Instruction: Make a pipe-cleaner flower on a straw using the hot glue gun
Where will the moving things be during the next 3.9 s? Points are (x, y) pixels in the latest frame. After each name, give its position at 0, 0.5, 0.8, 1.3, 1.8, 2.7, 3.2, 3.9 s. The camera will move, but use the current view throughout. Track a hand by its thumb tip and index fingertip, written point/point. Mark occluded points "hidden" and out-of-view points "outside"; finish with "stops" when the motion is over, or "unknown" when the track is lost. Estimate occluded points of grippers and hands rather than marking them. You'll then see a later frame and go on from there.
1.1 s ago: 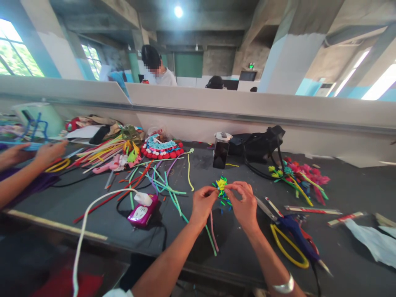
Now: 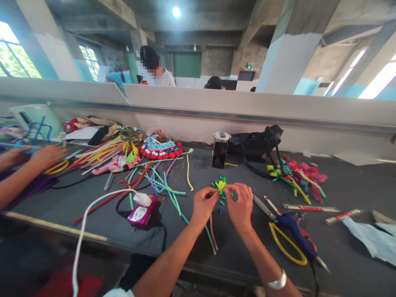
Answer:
right hand: (227, 189)/(226, 190) (223, 192)/(222, 191) (224, 191)/(225, 191) (225, 191)/(225, 191) (226, 190)/(226, 191) (237, 201)/(236, 198) (236, 201)/(236, 197) (240, 207)/(237, 205)

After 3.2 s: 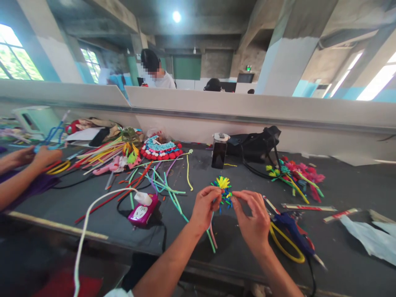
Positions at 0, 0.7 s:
right hand: (234, 200)/(234, 196) (238, 205)/(236, 204)

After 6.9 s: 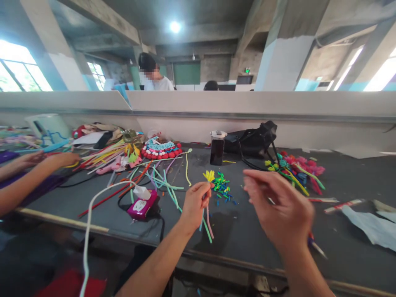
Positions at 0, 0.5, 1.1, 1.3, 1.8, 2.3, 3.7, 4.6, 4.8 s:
yellow pipe-cleaner flower on blue straw: (209, 180) (217, 188) (220, 191) (221, 191) (220, 188) (215, 180) (202, 174) stops
left hand: (211, 185)/(213, 189) (214, 192)/(214, 199) (214, 198)/(217, 202) (215, 199)/(218, 203) (218, 191)/(220, 198) (212, 184)/(216, 191) (202, 177)/(203, 180) (204, 178)/(204, 180) (205, 179)/(206, 181)

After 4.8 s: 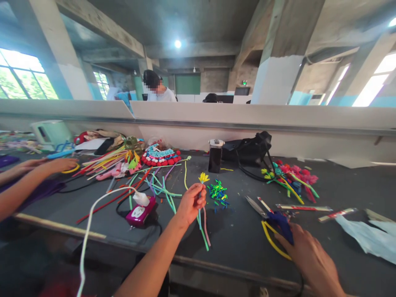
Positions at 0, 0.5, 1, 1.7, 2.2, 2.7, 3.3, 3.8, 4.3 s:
yellow pipe-cleaner flower on blue straw: (203, 181) (207, 184) (208, 185) (215, 190) (216, 190) (216, 190) (211, 188) (203, 187) (202, 187)
blue hot glue gun: (283, 227) (283, 223) (312, 217) (240, 213) (239, 213) (239, 213) (253, 212) (280, 219) (266, 215)
left hand: (204, 186)/(204, 188) (207, 188)/(207, 191) (208, 189)/(208, 192) (215, 195)/(214, 198) (216, 195)/(214, 199) (216, 195)/(214, 199) (212, 193)/(210, 196) (204, 191)/(204, 194) (203, 191)/(203, 194)
right hand: (280, 233)/(288, 228) (283, 226)/(287, 225) (293, 215)/(289, 208) (230, 218)/(228, 217) (229, 217)/(228, 220) (228, 217)/(229, 224) (243, 214)/(245, 214) (274, 224)/(287, 224) (267, 206)/(266, 203)

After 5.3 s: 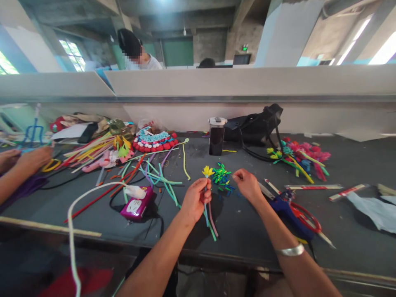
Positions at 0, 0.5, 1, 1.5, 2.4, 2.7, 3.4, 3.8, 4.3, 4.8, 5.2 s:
yellow pipe-cleaner flower on blue straw: (207, 177) (214, 179) (216, 179) (217, 179) (222, 182) (223, 182) (222, 183) (222, 183) (220, 180) (218, 180) (211, 177)
small yellow pipe-cleaner piece: hidden (240, 179) (241, 179) (231, 179) (227, 182) (227, 182) (226, 183) (226, 183) hidden hidden hidden
left hand: (210, 180)/(210, 183) (217, 182)/(214, 185) (219, 183)/(217, 186) (218, 183)/(219, 186) (223, 186)/(221, 189) (225, 187)/(223, 190) (226, 188)/(225, 190) (226, 188)/(225, 191) (222, 185)/(220, 189) (219, 182)/(219, 186) (214, 180)/(213, 183)

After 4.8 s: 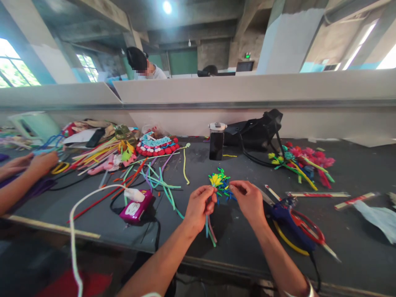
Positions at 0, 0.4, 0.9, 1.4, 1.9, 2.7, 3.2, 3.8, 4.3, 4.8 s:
yellow pipe-cleaner flower on blue straw: (215, 184) (208, 181) (206, 181) (206, 181) (205, 180) (205, 182) (196, 181) (205, 182) (212, 183) (214, 183)
left hand: (215, 187)/(216, 191) (210, 184)/(211, 187) (208, 184)/(208, 188) (208, 184)/(208, 188) (210, 184)/(208, 188) (215, 187)/(212, 191) (211, 185)/(207, 189) (210, 184)/(213, 189) (213, 188)/(216, 194) (214, 189)/(218, 199)
right hand: (231, 186)/(230, 185) (234, 183)/(230, 184) (232, 186)/(230, 190) (228, 186)/(226, 190) (223, 183)/(221, 187) (217, 188)/(215, 189) (227, 184)/(226, 184) (222, 182)/(222, 183) (218, 185)/(217, 186) (218, 185)/(218, 186)

